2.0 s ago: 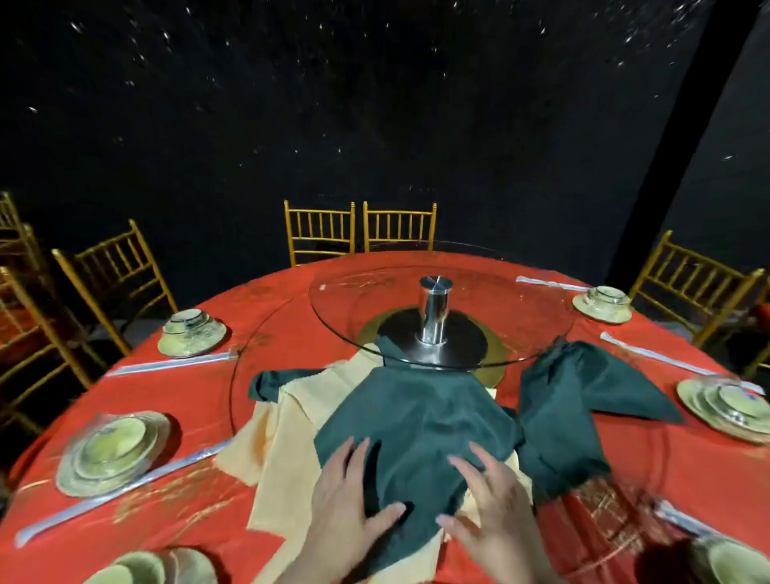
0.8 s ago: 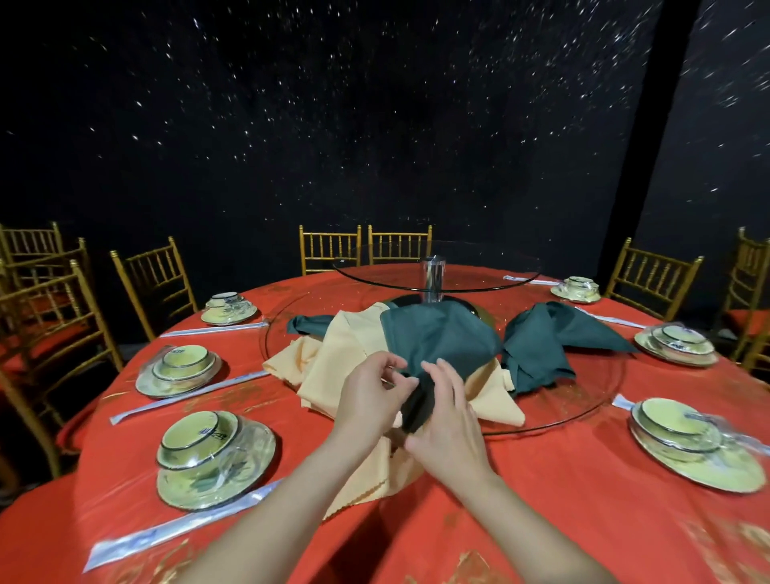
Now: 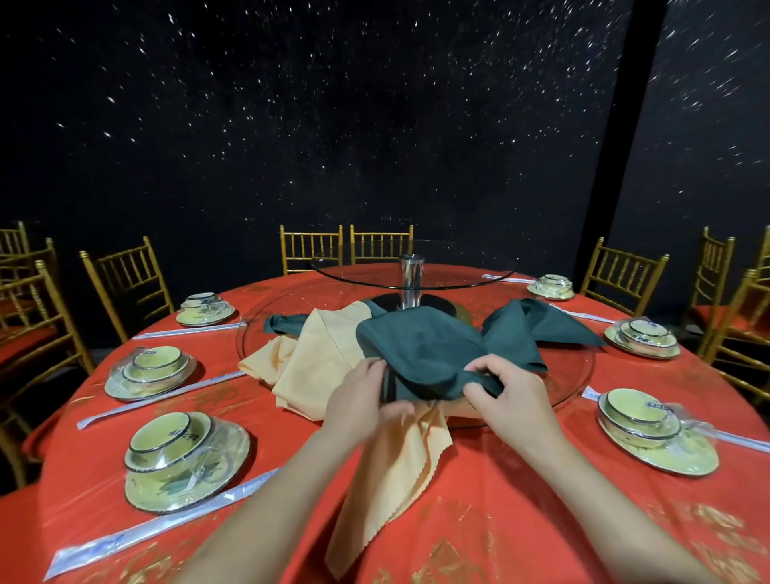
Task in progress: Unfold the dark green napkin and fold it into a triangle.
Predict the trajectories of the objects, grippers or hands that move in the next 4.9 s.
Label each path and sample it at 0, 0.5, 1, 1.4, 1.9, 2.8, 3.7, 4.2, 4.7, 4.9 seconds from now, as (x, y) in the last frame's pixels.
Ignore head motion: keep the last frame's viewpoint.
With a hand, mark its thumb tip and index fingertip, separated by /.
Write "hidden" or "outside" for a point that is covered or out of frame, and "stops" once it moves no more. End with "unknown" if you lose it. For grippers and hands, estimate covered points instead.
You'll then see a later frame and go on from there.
dark green napkin: (427, 352) (428, 335) (464, 351) (481, 458) (480, 517) (446, 455) (432, 469) (424, 475) (409, 435) (417, 437)
pale yellow napkin: (397, 458) (407, 438) (407, 438) (407, 438) (407, 438) (398, 345) (369, 335) stops
left hand: (414, 403)/(388, 360) (380, 358)/(381, 352) (370, 343)/(386, 329) (395, 531)/(404, 523) (390, 423)/(377, 398) (395, 368)/(391, 357) (360, 388)/(347, 370) (373, 385)/(361, 330) (334, 361)/(329, 329) (324, 378)/(339, 357)
right hand: (468, 386)/(463, 380) (462, 345)/(484, 358) (554, 349)/(553, 338) (621, 536)/(633, 549) (565, 472)/(556, 457) (515, 509)/(520, 460) (441, 373)/(443, 358) (387, 410)/(405, 422) (422, 308)/(425, 305) (403, 345)/(398, 335)

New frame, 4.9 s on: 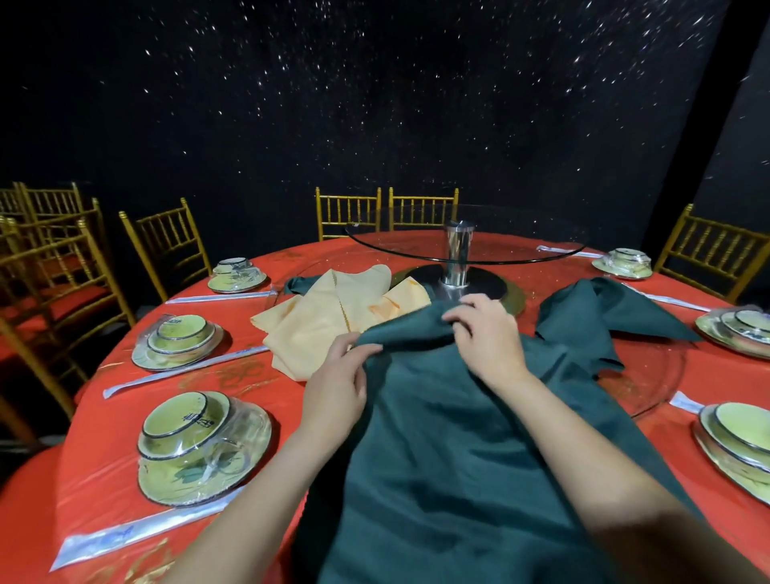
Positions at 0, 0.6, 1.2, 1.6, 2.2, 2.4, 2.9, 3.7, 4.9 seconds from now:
dark green napkin: (463, 446) (471, 481) (521, 499) (511, 527) (476, 534) (465, 515) (473, 478) (431, 474) (461, 493)
left hand: (354, 367)/(373, 343) (363, 420)/(317, 378) (346, 497)/(294, 442) (296, 473)/(278, 421) (419, 442)/(407, 396) (468, 420)/(454, 387) (498, 406)/(482, 364) (540, 431)/(517, 414) (488, 541)/(467, 479)
right hand: (451, 332)/(444, 319) (443, 436)/(441, 393) (425, 562)/(412, 478) (420, 578)/(401, 493) (587, 499)/(606, 470) (590, 514)/(610, 474) (642, 484)/(649, 490) (551, 486)/(563, 494) outside

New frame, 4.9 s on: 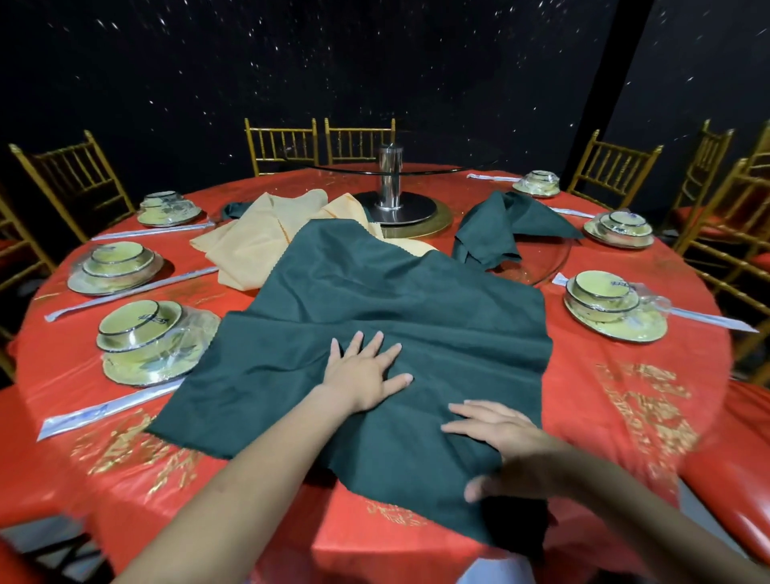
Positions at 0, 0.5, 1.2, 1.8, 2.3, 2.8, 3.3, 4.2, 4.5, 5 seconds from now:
dark green napkin: (385, 343) (384, 357) (369, 359) (372, 345) (356, 313) (343, 318) (354, 305) (382, 375) (390, 372) (392, 363)
left hand: (408, 377)/(395, 343) (441, 454)/(440, 406) (447, 455)/(451, 431) (304, 403)/(273, 409) (253, 356)/(245, 377) (247, 398)/(241, 342) (310, 371)/(306, 368) (354, 461)/(347, 451) (365, 425)/(359, 379) (412, 425)/(407, 374)
right hand: (466, 499)/(435, 420) (501, 548)/(452, 425) (519, 412)/(521, 429) (445, 248)/(448, 260) (347, 224)/(349, 229) (327, 229)/(337, 218) (440, 321)/(447, 310) (513, 413)/(507, 403) (516, 414)/(482, 371) (507, 418)/(481, 364)

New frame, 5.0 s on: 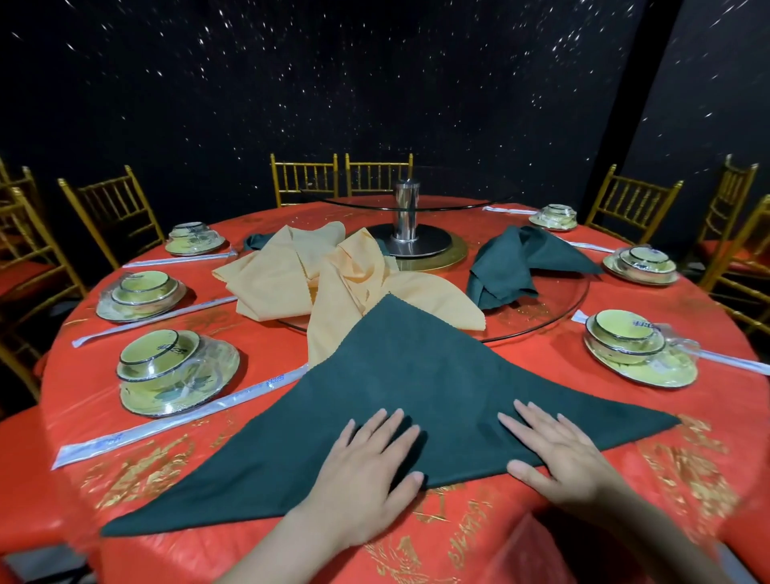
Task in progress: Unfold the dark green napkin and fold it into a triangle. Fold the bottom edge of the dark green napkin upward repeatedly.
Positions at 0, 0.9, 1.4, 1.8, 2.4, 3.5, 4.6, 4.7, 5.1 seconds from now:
dark green napkin: (403, 403) (401, 419) (403, 421) (398, 413) (405, 417) (385, 425) (399, 427) (400, 427) (402, 421)
left hand: (422, 473)/(419, 416) (342, 493)/(341, 497) (360, 471)/(345, 479) (439, 465)/(433, 424) (455, 490)/(436, 424) (296, 498)/(307, 440) (293, 497)/(289, 504) (291, 487)/(288, 493) (389, 495)/(403, 467)
right hand: (524, 471)/(496, 408) (516, 471)/(514, 463) (508, 460)/(514, 471) (447, 488)/(445, 465) (589, 467)/(605, 460) (437, 479)/(446, 415) (477, 492)/(482, 498) (476, 488)/(490, 495) (471, 463)/(508, 470)

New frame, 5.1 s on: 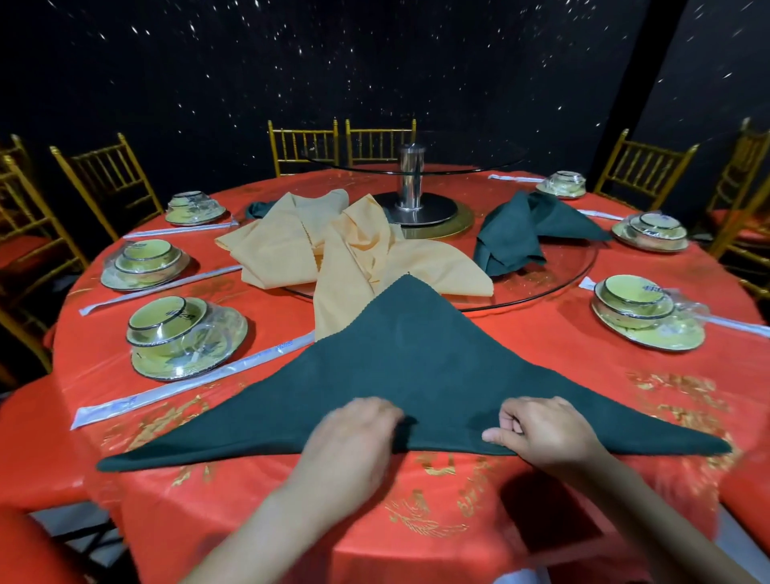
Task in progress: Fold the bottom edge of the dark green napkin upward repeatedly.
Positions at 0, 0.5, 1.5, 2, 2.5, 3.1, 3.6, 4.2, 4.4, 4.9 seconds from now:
dark green napkin: (411, 383) (413, 382) (421, 385) (416, 379) (409, 381) (402, 378) (395, 376) (399, 378) stops
left hand: (401, 451)/(413, 425) (505, 489)/(483, 450) (529, 499)/(496, 442) (528, 510)/(495, 460) (391, 504)/(371, 472) (269, 440)/(265, 440) (221, 438)/(203, 395) (343, 458)/(342, 449) (340, 453)/(340, 452) (336, 418)/(342, 418)
right hand: (479, 422)/(515, 428) (566, 422)/(602, 443) (607, 475)/(571, 417) (599, 429)/(608, 404) (476, 450)/(495, 431) (396, 438)/(406, 421) (395, 442)/(406, 410) (394, 456)/(396, 397) (439, 455)/(430, 431) (456, 422)/(457, 420)

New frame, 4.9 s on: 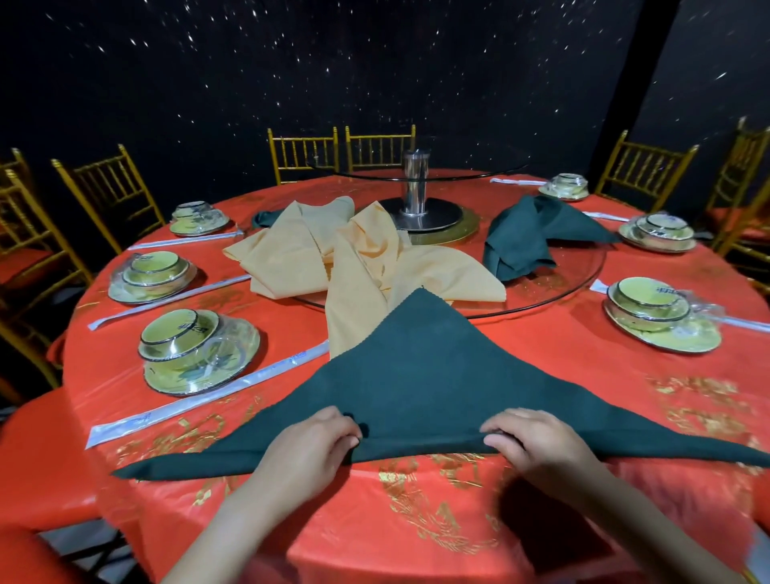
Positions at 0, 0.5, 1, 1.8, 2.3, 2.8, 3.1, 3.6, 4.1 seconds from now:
left hand: (357, 430)/(362, 430) (453, 459)/(456, 440) (486, 475)/(463, 464) (488, 474)/(462, 470) (485, 473)/(468, 422) (326, 484)/(330, 450) (277, 483)/(294, 427) (229, 472)/(248, 423) (345, 455)/(345, 453)
right hand: (479, 432)/(479, 429) (478, 432)/(502, 430) (526, 466)/(501, 415) (668, 472)/(634, 410) (469, 450)/(472, 422) (465, 461)/(467, 413) (465, 462)/(468, 411) (465, 462)/(469, 417) (477, 444)/(470, 419)

